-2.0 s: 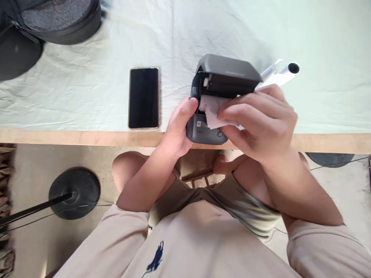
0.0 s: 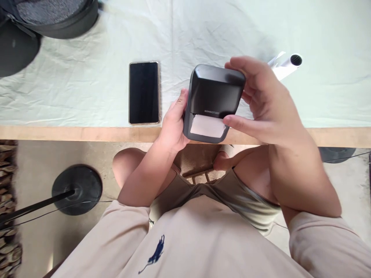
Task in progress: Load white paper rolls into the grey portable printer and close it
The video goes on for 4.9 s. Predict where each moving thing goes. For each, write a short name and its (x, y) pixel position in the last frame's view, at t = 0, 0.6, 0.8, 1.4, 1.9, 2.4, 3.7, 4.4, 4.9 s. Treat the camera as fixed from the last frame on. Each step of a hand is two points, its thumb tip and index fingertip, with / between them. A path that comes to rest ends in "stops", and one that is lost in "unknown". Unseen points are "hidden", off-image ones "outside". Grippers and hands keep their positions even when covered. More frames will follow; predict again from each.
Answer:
grey portable printer: (212, 104) (217, 100) (218, 100) (214, 93) (213, 93) (212, 93) (216, 92) (215, 89) (213, 101)
white paper roll with narrow core: (208, 126) (219, 103) (221, 103) (327, 42) (242, 80) (244, 84) stops
white paper roll with wide black core: (286, 66) (286, 66) (286, 66) (286, 66) (286, 66) (277, 66) hidden (214, 100) (209, 121)
left hand: (185, 80)/(203, 94) (199, 85)/(214, 93) (208, 86)/(215, 94) (189, 76)/(206, 88) (191, 75)/(209, 90) (183, 81)/(199, 85) (200, 87)/(209, 89) (201, 90)/(207, 91) (212, 104)/(204, 89)
right hand: (224, 117)/(224, 63) (264, 71)/(267, 80) (229, 107)/(227, 95) (291, 58)/(298, 36) (232, 96)/(237, 78) (267, 86)/(276, 56) (264, 97)/(313, 19) (212, 111)/(212, 117) (241, 91)/(242, 81)

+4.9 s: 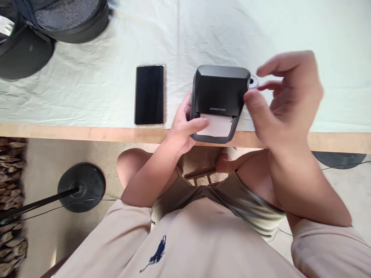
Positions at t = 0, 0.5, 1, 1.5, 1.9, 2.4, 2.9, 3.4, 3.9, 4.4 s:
grey portable printer: (219, 104) (215, 103) (220, 106) (221, 100) (220, 97) (218, 93) (218, 94) (217, 99) (217, 95) (222, 98)
white paper roll with narrow core: (252, 83) (252, 83) (252, 83) (252, 83) (252, 83) (252, 83) (248, 84) (248, 84) (222, 100) (223, 107)
white paper roll with wide black core: (216, 125) (214, 128) (215, 128) (225, 103) (316, 53) (285, 71) (295, 66) stops
left hand: (218, 107)/(209, 92) (204, 85)/(215, 86) (193, 89)/(207, 95) (208, 94)/(214, 94) (204, 89)/(213, 95) (198, 86)/(212, 91) (195, 84)/(208, 88) (210, 90)/(215, 93) (207, 90)/(212, 95) (223, 113)/(210, 97)
right hand: (246, 95)/(248, 84) (228, 112)/(232, 80) (225, 127)/(232, 81) (230, 105)/(228, 95) (283, 80)/(302, 40) (276, 86)/(285, 67) (228, 91)/(232, 78) (240, 111)/(232, 79) (220, 116)/(216, 122) (276, 72)/(275, 31)

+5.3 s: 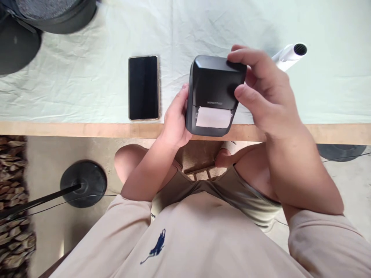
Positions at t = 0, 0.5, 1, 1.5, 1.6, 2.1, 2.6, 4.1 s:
grey portable printer: (214, 97) (217, 92) (218, 91) (211, 84) (209, 81) (209, 82) (212, 83) (217, 93)
white paper roll with narrow core: (213, 117) (215, 103) (222, 95) (370, 22) (335, 27) (252, 72) stops
white paper roll with wide black core: (289, 57) (289, 57) (289, 57) (289, 57) (289, 57) (289, 57) (294, 50) (230, 81)
left hand: (190, 80)/(206, 84) (187, 81)/(206, 85) (204, 89)/(212, 86) (189, 80)/(209, 80) (185, 78)/(204, 77) (180, 78)/(201, 74) (184, 80)/(204, 75) (211, 87)/(213, 83)
right hand: (231, 94)/(223, 65) (228, 95)/(248, 51) (228, 98)/(224, 85) (340, 13)/outside (308, 32)/(325, 9) (261, 74)/(281, 37) (269, 68)/(303, 24) (235, 93)/(226, 84)

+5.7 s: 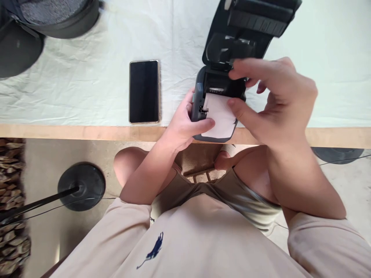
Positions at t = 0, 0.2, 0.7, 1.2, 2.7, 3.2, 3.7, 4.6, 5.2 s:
white paper roll with narrow core: (251, 77) (251, 77) (251, 77) (251, 77) (251, 77) (251, 77) (251, 77) (257, 68) hidden
white paper roll with wide black core: (219, 112) (224, 112) (221, 108) (218, 108) (215, 96) (222, 103) (325, 50) (287, 62) (287, 62)
left hand: (223, 119)/(211, 94) (223, 120)/(211, 95) (218, 123)/(208, 92) (217, 124)/(209, 96) (182, 77)/(215, 85) (201, 87)/(213, 90) (193, 82)/(212, 87) (185, 79)/(214, 83) (200, 79)/(213, 88)
right hand: (230, 104)/(225, 77) (223, 102)/(223, 109) (281, 73)/(305, 9) (228, 97)/(220, 77) unknown

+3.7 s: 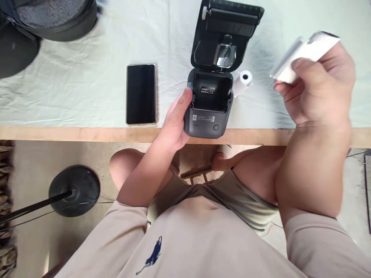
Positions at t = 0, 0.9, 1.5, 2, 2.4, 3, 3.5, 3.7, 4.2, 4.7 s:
grey portable printer: (210, 94) (208, 96) (212, 94) (209, 99) (209, 94) (207, 104) (209, 103) (209, 103) (207, 96) (209, 94)
white paper roll with narrow core: (243, 82) (248, 73) (269, 63) (215, 99) (206, 103) (206, 125) (207, 124) (206, 123) (210, 91) (245, 74)
white paper roll with wide black core: (304, 59) (273, 68) (273, 68) (273, 68) (273, 68) (273, 68) (273, 68) (273, 68) hidden hidden
left hand: (189, 85)/(207, 90) (181, 82)/(208, 86) (195, 82)/(208, 91) (197, 85)/(203, 92) (209, 109)/(202, 94) (201, 95)/(203, 90) (180, 86)/(199, 89) (177, 88)/(190, 81) (183, 81)/(206, 85) (188, 83)/(208, 89)
right hand: (285, 63)/(305, 46) (228, 86)/(244, 64) (250, 90)/(263, 30) (227, 102)/(214, 106) (217, 116)/(219, 120) (207, 112)/(214, 73) (215, 120)/(220, 74) (215, 114)/(224, 77) (225, 78)/(235, 82) (243, 94)/(247, 54)

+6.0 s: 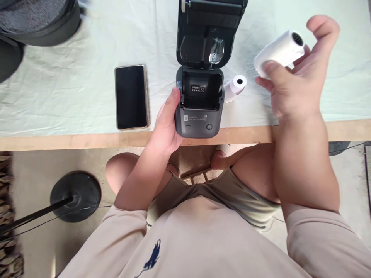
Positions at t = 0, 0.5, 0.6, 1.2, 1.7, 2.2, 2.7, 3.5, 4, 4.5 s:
grey portable printer: (200, 94) (200, 95) (202, 95) (200, 96) (203, 96) (200, 105) (201, 106) (199, 103) (206, 102) (200, 98)
white paper roll with wide black core: hidden (289, 54) (287, 53) (203, 100) (206, 108) (202, 130) (201, 128) (200, 105) (209, 108) (304, 62)
left hand: (177, 84)/(195, 87) (177, 83)/(198, 87) (179, 82)/(198, 90) (185, 82)/(197, 93) (202, 123)/(193, 93) (196, 114)/(189, 87) (178, 84)/(194, 92) (183, 81)/(203, 94) (191, 88)/(202, 89) (179, 88)/(201, 93)

